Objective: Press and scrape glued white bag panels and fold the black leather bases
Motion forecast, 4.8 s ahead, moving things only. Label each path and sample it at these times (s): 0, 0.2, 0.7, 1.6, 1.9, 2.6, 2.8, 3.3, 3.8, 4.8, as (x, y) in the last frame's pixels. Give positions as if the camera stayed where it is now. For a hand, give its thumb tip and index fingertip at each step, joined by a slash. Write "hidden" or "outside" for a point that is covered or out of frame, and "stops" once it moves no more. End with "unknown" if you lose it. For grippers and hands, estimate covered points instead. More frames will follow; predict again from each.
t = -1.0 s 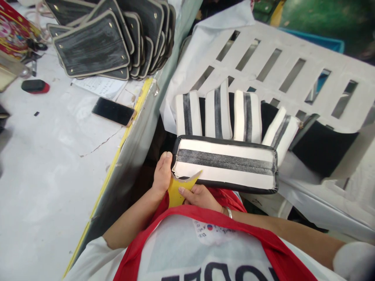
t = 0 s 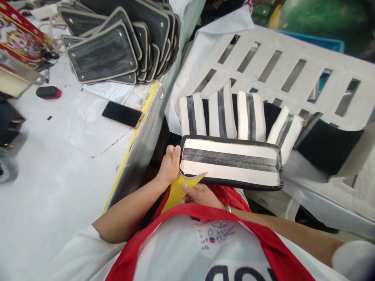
yellow plastic scraper: (181, 191) (179, 191) (182, 194) (227, 219) (227, 212) (226, 193) (224, 142) (199, 125) (214, 128) (183, 178)
black bag body with white striped bottom: (230, 162) (232, 163) (244, 166) (236, 190) (231, 188) (223, 178) (221, 178) (218, 172) (220, 172) (226, 178)
left hand: (178, 147)/(181, 151) (181, 147)/(179, 138) (199, 157)/(197, 142) (168, 154)/(175, 147) (179, 164)/(178, 150) (183, 150)/(185, 141) (181, 150)/(184, 142) (181, 148)/(184, 140) (182, 149)/(184, 141) (180, 160)/(184, 153)

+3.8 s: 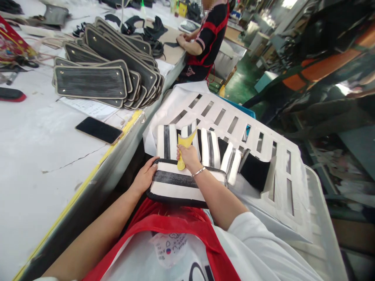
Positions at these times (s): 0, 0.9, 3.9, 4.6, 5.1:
yellow plastic scraper: (184, 149) (154, 178) hidden (16, 196) (16, 196)
left hand: (157, 164)/(160, 158) (154, 175)/(158, 170) unknown
right hand: (178, 145)/(179, 146) (144, 186)/(146, 192) (181, 179)/(180, 179) (223, 170)/(217, 169) (228, 178)/(221, 177)

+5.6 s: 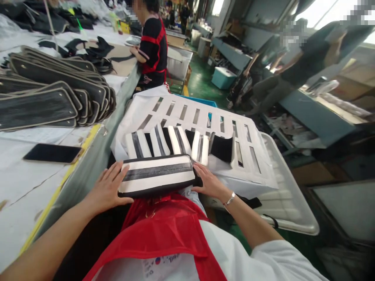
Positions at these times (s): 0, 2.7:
black bag body with white striped bottom: (157, 175) (148, 163)
black leather base with metal studs: (32, 109) (14, 104)
left hand: (131, 198)/(128, 168) (52, 107)/(44, 104)

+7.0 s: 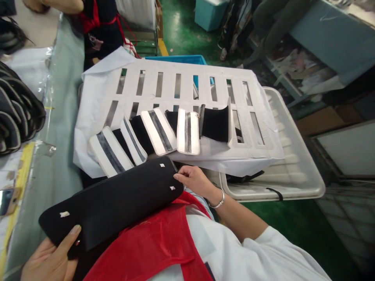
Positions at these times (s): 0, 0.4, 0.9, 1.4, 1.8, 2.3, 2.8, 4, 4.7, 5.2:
black leather base with metal studs: (114, 204) (117, 203) (117, 203) (129, 196) (125, 198) stops
right hand: (175, 176)/(180, 181) (175, 176)/(180, 180) (174, 176)/(180, 180) (171, 175)/(181, 180) (167, 175)/(181, 178) stops

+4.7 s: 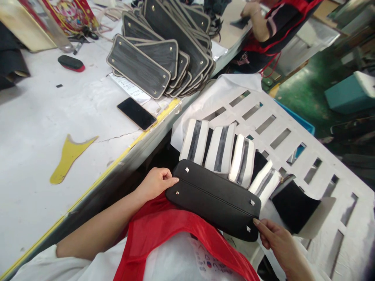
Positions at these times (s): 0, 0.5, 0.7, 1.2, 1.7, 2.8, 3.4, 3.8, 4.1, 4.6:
black leather base with metal studs: (214, 199) (216, 199) (214, 201) (218, 204) (223, 205) (225, 201) (225, 207) stops
left hand: (178, 180)/(170, 186) (179, 179)/(169, 185) (180, 179)/(168, 184) (196, 181)/(202, 167) (261, 209)/(253, 195) (265, 208)/(255, 199) (265, 222)/(266, 213) (259, 234)/(270, 220) (260, 209)/(252, 195) (256, 213)/(254, 200)
right hand: (253, 219)/(260, 235) (254, 218)/(261, 233) (253, 218)/(260, 233) (261, 220)/(262, 236) (263, 220)/(264, 238) (260, 222)/(269, 239) (263, 239)/(258, 252) (268, 244)/(259, 253) (264, 239)/(262, 248) (260, 223)/(254, 229)

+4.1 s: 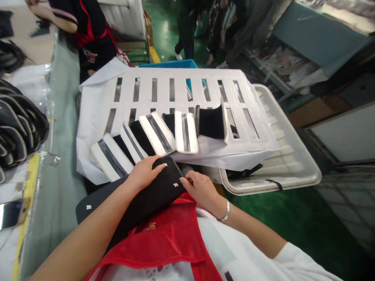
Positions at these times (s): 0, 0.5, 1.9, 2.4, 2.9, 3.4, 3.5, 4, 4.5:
black leather base with metal studs: (134, 197) (132, 198) (140, 190) (135, 193) (130, 195) stops
left hand: (165, 163)/(161, 156) (162, 169)/(165, 158) (172, 156)/(174, 157) (171, 159)/(175, 156) (175, 182)/(183, 176) (177, 190)/(183, 179) (178, 189)/(184, 178) (120, 193)/(113, 177) (103, 199)/(102, 186)
right hand: (181, 178)/(186, 183) (164, 175)/(170, 180) (178, 175)/(187, 185) (181, 182)/(187, 193) (186, 191)/(194, 200) (181, 185)/(187, 195) (179, 185)/(184, 196) (165, 174)/(165, 158) (131, 189)/(131, 169)

